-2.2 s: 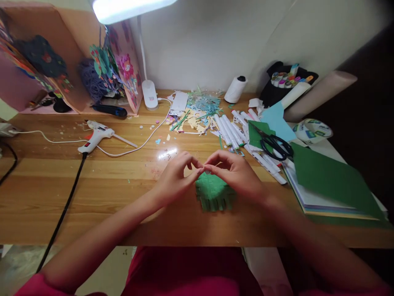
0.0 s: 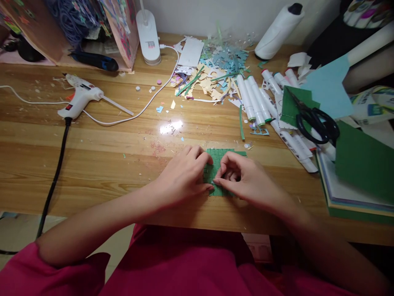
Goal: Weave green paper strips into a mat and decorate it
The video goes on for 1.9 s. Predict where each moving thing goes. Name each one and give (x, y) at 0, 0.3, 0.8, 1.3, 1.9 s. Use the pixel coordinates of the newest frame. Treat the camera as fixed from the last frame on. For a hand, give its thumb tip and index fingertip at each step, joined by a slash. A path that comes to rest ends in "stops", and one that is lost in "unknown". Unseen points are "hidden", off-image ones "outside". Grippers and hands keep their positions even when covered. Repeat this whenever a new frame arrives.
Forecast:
right hand: (216, 179)/(224, 175) (217, 181)/(225, 174) (221, 167)/(233, 165) (215, 183)/(215, 188) (222, 175)/(220, 179)

